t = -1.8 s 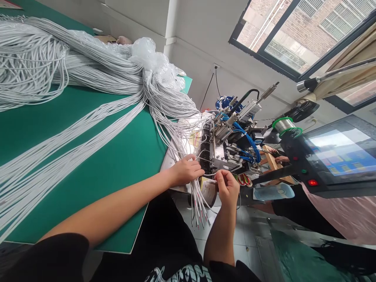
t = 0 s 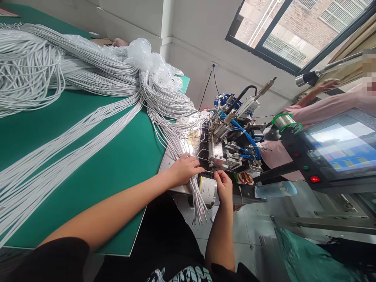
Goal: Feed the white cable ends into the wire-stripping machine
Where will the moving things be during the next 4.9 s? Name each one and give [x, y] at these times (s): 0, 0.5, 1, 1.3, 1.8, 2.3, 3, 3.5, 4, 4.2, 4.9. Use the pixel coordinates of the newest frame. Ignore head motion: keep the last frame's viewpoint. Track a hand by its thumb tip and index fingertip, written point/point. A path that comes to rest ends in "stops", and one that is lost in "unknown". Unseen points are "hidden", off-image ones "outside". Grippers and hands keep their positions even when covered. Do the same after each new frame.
white cable: [209, 172] [209, 172] [209, 172] [209, 172] [209, 172] [209, 171] [208, 171] [208, 171] [204, 160] [204, 160] hidden
left hand: [190, 170]/[201, 170] [190, 170]/[202, 170] [190, 170]/[201, 170] [190, 170]/[202, 170] [190, 170]/[202, 170] [190, 170]/[201, 170] [190, 169]/[200, 169] [189, 169]/[199, 170] [193, 168]/[197, 166] [197, 168]/[198, 168] [198, 168]/[206, 168]
right hand: [215, 173]/[214, 178] [215, 173]/[214, 178] [215, 172]/[214, 178] [215, 173]/[214, 178] [215, 172]/[214, 178] [215, 172]/[215, 178] [215, 172]/[216, 178] [216, 172]/[215, 178] [226, 179]/[224, 183] [224, 181]/[222, 185] [214, 187]/[211, 182]

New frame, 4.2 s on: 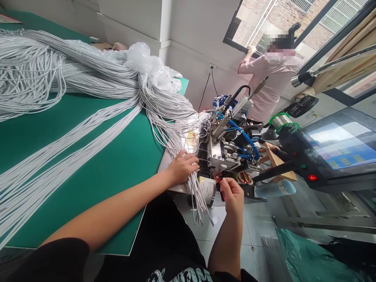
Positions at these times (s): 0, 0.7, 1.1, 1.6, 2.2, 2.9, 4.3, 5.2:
left hand: [196, 168]/[197, 168] [197, 168]/[204, 168] [202, 178]/[205, 175] [201, 174]/[195, 176] [197, 169]/[194, 175] [197, 169]/[194, 175] [196, 171]/[194, 176] [193, 172]/[194, 176]
right hand: [223, 180]/[221, 185] [213, 186]/[210, 182] [224, 179]/[222, 176] [223, 177]/[220, 174] [221, 177]/[217, 173] stops

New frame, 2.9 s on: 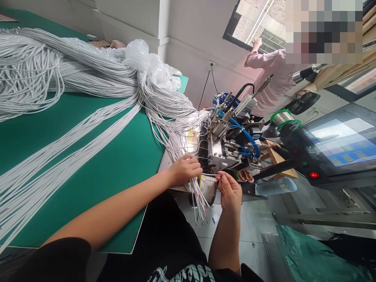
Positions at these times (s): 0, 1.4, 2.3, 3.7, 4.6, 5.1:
left hand: [198, 168]/[195, 173] [197, 170]/[195, 174] [194, 170]/[195, 175] [191, 170]/[201, 168] stops
right hand: [223, 175]/[218, 171] [223, 176]/[218, 172] [222, 175]/[218, 172] [216, 169]/[214, 173] stops

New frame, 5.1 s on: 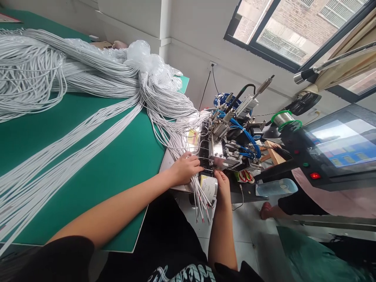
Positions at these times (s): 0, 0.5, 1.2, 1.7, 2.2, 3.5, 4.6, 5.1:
white cable: [209, 170] [204, 160] hidden hidden hidden hidden hidden hidden
left hand: [191, 171]/[201, 169] [193, 169]/[199, 165] [202, 170]/[201, 168] [202, 171]/[200, 169] [202, 172]/[197, 171] [199, 171]/[197, 171] [196, 171]/[197, 171] [203, 174]/[199, 172]
right hand: [214, 171]/[214, 174] [217, 173]/[217, 179] [220, 175]/[218, 181] [222, 178]/[220, 182] [217, 180]/[216, 184] [215, 179]/[213, 182] [215, 178]/[213, 181] [208, 189]/[206, 185]

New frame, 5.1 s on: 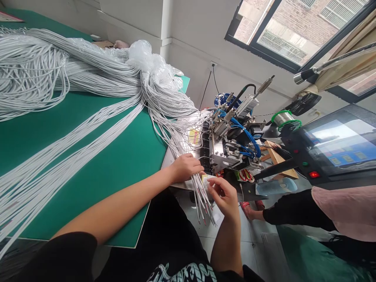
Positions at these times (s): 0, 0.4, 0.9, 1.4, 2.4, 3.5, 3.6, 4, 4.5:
white cable: [206, 180] [215, 189] [218, 177] [212, 174] [209, 168] [205, 158] hidden hidden hidden
white cable: hidden hidden hidden hidden hidden hidden [208, 197] [212, 175] [210, 170]
left hand: [205, 172]/[200, 170] [203, 171]/[207, 169] [202, 172]/[207, 171] [203, 171]/[198, 173] [194, 169]/[200, 169] [197, 167]/[202, 167] [197, 167]/[203, 168] [203, 173]/[205, 172] [201, 167]/[196, 170]
right hand: [209, 187]/[208, 183] [212, 187]/[208, 184] [219, 178]/[216, 175] [227, 175]/[223, 171] [216, 169]/[216, 173] [215, 191]/[215, 196] [213, 199]/[213, 203] [221, 175]/[220, 176] [221, 171]/[217, 168]

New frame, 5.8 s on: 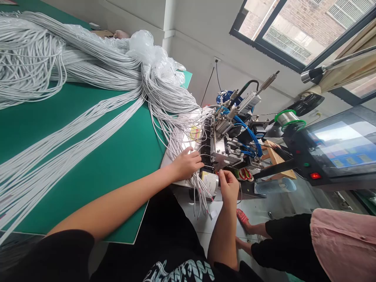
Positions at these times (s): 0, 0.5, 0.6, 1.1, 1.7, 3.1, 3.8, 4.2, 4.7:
white cable: hidden [205, 184] [207, 179] [212, 168] [210, 167] [211, 167] [205, 155] hidden hidden
white cable: hidden hidden hidden hidden hidden hidden [207, 174] [214, 168] [215, 169]
left hand: [192, 166]/[200, 166] [193, 166]/[198, 166] [195, 165]/[199, 167] [201, 165]/[203, 168] [195, 165]/[202, 166] [195, 165]/[205, 165] [201, 165]/[207, 162] [201, 164]/[206, 164] [193, 166]/[208, 166]
right hand: [220, 171]/[218, 176] [211, 188]/[210, 192] [214, 183]/[213, 186] [222, 167]/[219, 169] [216, 168]/[216, 174] [216, 168]/[216, 174] [212, 182]/[211, 178] [224, 169]/[222, 167] [222, 170]/[219, 169]

